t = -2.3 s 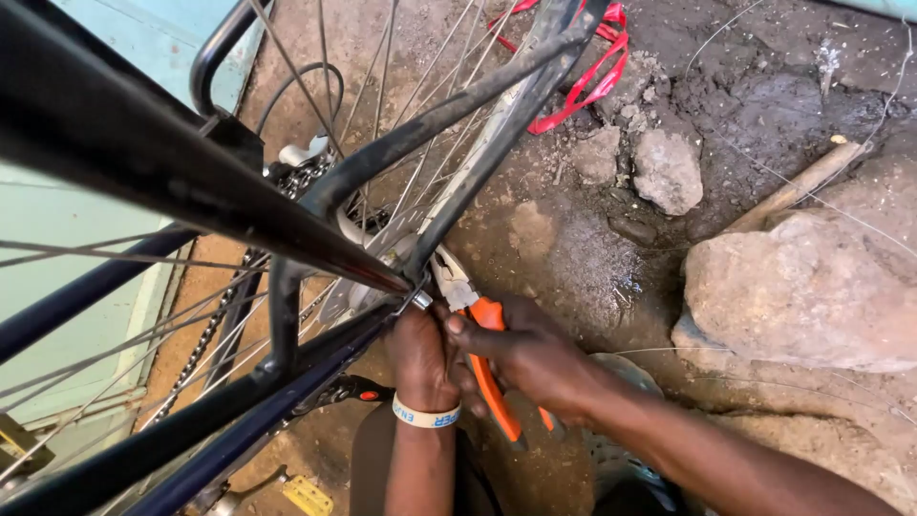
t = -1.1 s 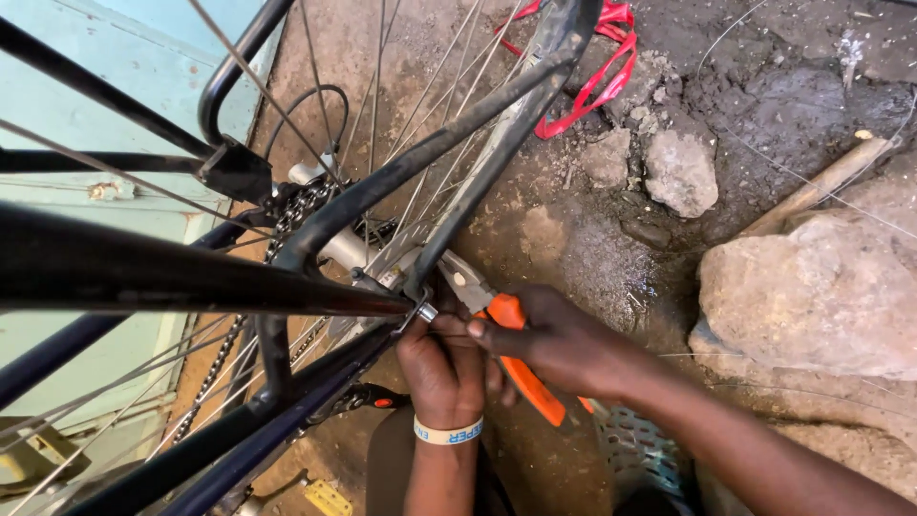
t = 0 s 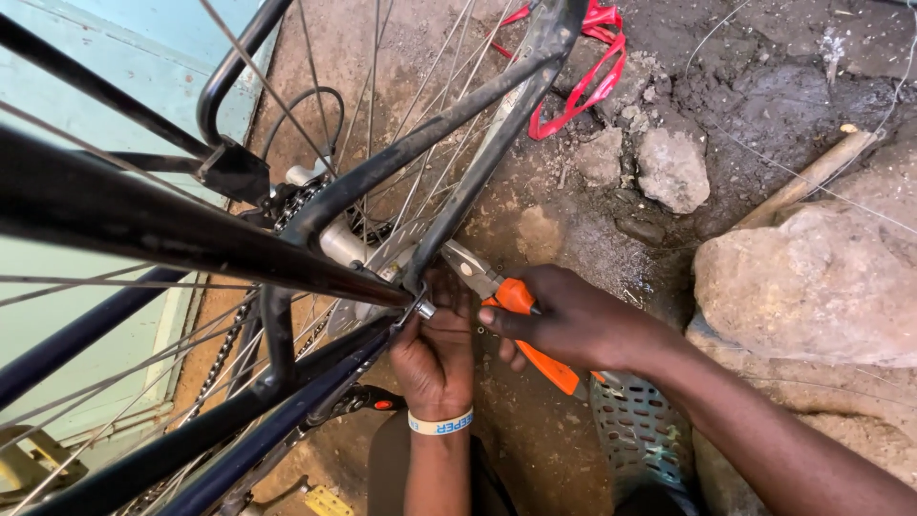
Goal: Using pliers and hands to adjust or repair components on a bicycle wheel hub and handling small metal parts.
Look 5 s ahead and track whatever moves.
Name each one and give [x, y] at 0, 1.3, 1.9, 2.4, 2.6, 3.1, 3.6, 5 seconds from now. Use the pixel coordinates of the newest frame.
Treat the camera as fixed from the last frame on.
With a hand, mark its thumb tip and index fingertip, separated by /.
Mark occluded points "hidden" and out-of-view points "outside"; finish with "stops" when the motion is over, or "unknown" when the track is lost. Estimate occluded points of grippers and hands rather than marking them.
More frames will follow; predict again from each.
orange-handled pliers: [506, 297] [451, 224] [504, 279] [498, 308] [504, 298] [505, 285] [485, 318] [518, 316]
left hand: [424, 303]/[406, 277] [427, 313]/[417, 293] [426, 306]/[412, 282] [429, 305]/[426, 296] [424, 303]/[414, 286] [425, 301]/[406, 275] [430, 298]/[425, 308] [419, 296]/[405, 276]
right hand: [486, 316]/[490, 330] [421, 273]/[430, 225] [480, 292]/[477, 294] [484, 320]/[487, 317] [482, 317]/[490, 330] [488, 312]/[476, 315] [450, 332]/[459, 350] [501, 338]/[499, 354]

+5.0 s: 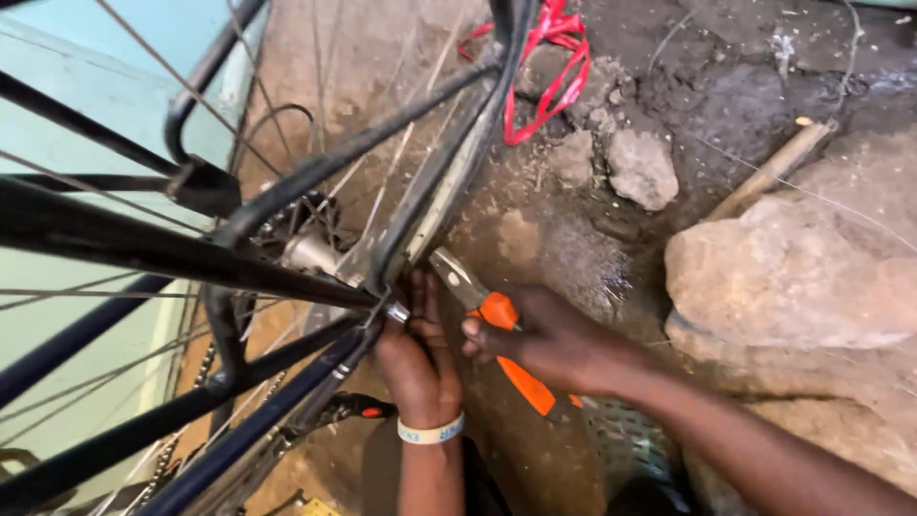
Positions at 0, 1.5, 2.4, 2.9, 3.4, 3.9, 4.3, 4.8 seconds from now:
orange-handled pliers: [491, 311] [467, 318] [455, 380] [470, 302] [472, 291] [470, 308] [462, 320] [458, 321]
left hand: [402, 299]/[388, 281] [415, 313]/[413, 325] [412, 309]/[405, 277] [403, 292]/[403, 270] [408, 305]/[400, 295] [403, 312]/[409, 281] [404, 319]/[419, 326] [408, 317]/[416, 327]
right hand: [476, 333]/[475, 349] [433, 328]/[446, 353] [420, 397]/[429, 412] [453, 320]/[467, 326] [450, 314]/[460, 326] [443, 328]/[445, 341] [427, 341]/[422, 344] [421, 338]/[438, 351]

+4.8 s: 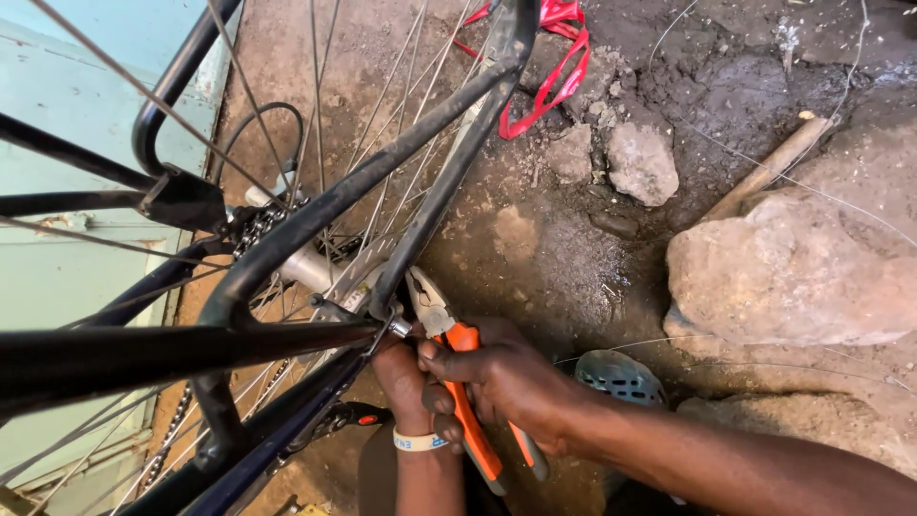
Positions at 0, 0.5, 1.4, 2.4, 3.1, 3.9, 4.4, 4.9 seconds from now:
orange-handled pliers: [456, 338] [467, 327] [505, 312] [475, 302] [483, 303] [525, 309] [505, 329] [497, 343]
left hand: [400, 324]/[409, 334] [414, 317]/[417, 311] [403, 302]/[388, 293] [402, 287]/[387, 277] [398, 285]/[394, 272] [390, 286]/[419, 272] [398, 293]/[416, 280] [403, 284]/[400, 263]
right hand: [418, 358]/[436, 372] [433, 352]/[453, 367] [499, 335]/[489, 319] [452, 321]/[453, 305] [465, 318]/[460, 288] [502, 314]/[497, 307] [481, 339]/[481, 334] [471, 352]/[482, 357]

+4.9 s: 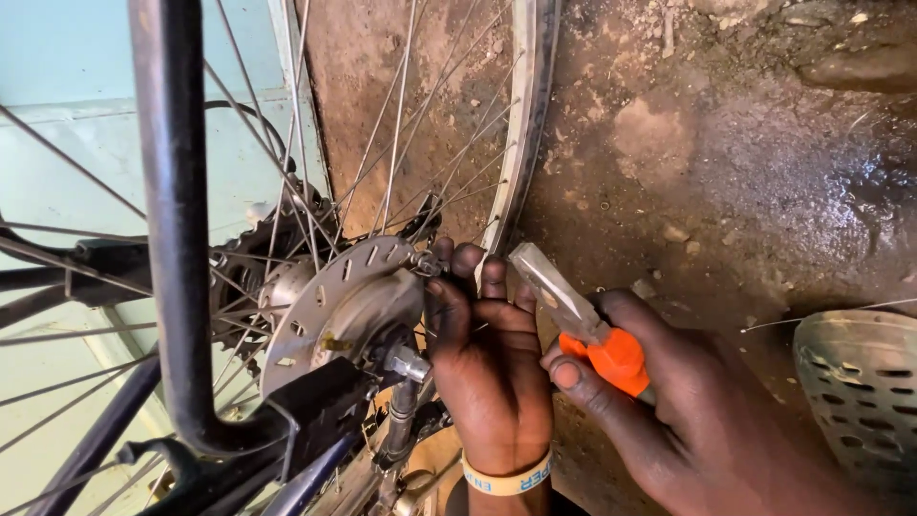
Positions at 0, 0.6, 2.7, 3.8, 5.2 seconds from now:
orange-handled pliers: [603, 350] [594, 354] [428, 305] [470, 338] [481, 224]
thin metal brake cable: [479, 328] hidden hidden [491, 328] [457, 349]
left hand: [444, 279]/[445, 244] [447, 281]/[438, 270] [454, 397]/[454, 374] [434, 434]/[431, 412] [431, 309]/[421, 253]
right hand: [556, 370]/[580, 371] [548, 378]/[579, 360] [436, 365]/[488, 288] [432, 381]/[480, 292] [417, 273]/[423, 205]

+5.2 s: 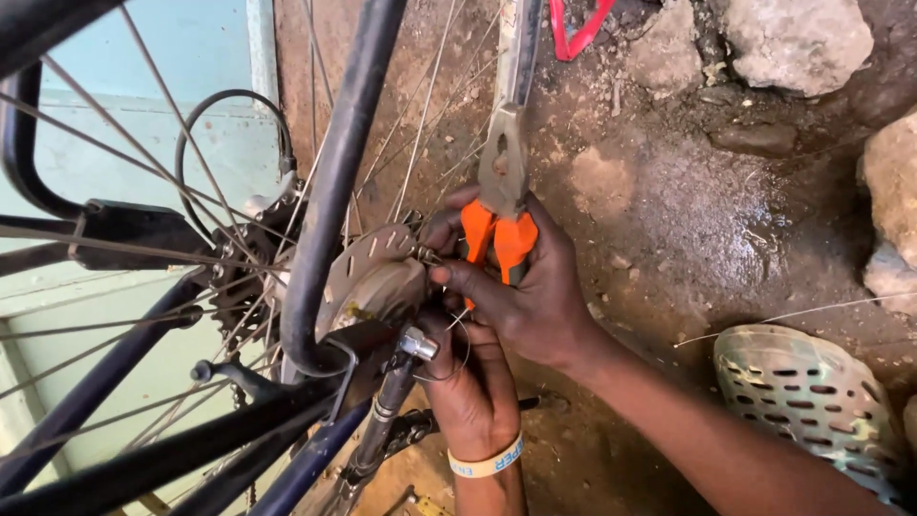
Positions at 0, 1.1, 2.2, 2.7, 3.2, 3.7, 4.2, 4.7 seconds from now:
orange-handled pliers: [499, 225] [485, 221] [513, 268] [488, 254] [500, 258] [485, 234] [503, 245] [497, 256]
thin metal brake cable: [461, 344] [474, 369] [470, 361] [456, 354] [466, 371] [468, 368] [448, 305] [452, 314]
left hand: [435, 308]/[419, 262] [430, 336]/[430, 299] [453, 309]/[431, 283] [442, 303]/[450, 259] [446, 321]/[441, 269] [443, 309]/[427, 287] [448, 289]/[441, 267] [449, 334]/[431, 289]
right hand: [436, 267]/[449, 205] [446, 272]/[437, 229] [463, 275]/[464, 286] [433, 274]/[448, 279] [439, 272]/[437, 253] [430, 268]/[431, 251] [441, 269]/[438, 247] [443, 275]/[440, 257]

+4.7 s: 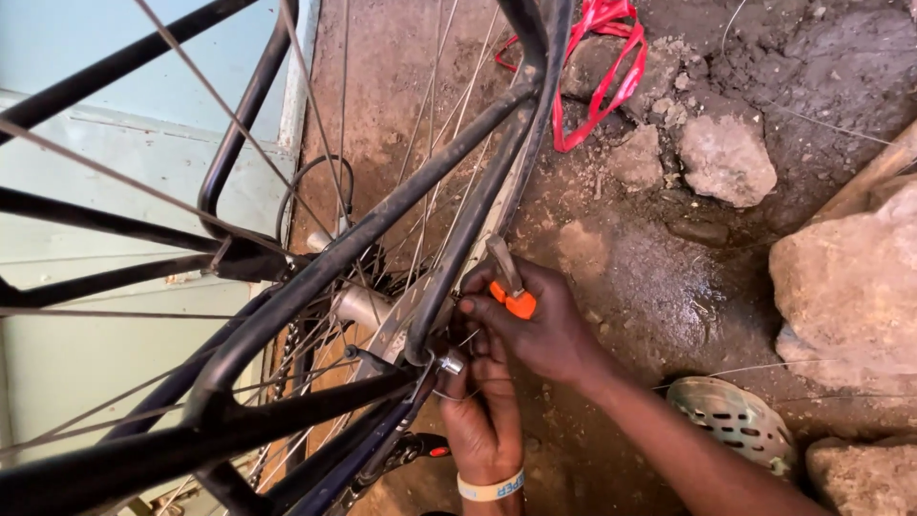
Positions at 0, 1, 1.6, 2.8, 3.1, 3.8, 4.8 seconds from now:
orange-handled pliers: [513, 295] [570, 323] [624, 340] [558, 304] [524, 311] [535, 267] [528, 245]
thin metal brake cable: [468, 338] [472, 334] hidden [478, 321] [480, 325] [478, 342] [492, 361]
left hand: [462, 356]/[446, 318] [454, 336]/[448, 310] [457, 340]/[446, 310] [482, 318]/[456, 290] [476, 340]/[479, 316] [458, 329]/[463, 300] [503, 272]/[499, 282]
right hand: [469, 305]/[469, 291] [524, 332]/[527, 310] [576, 349]/[580, 321] [588, 336]/[577, 291] [534, 335]/[535, 297] [505, 291]/[526, 206] [586, 205]/[607, 179]

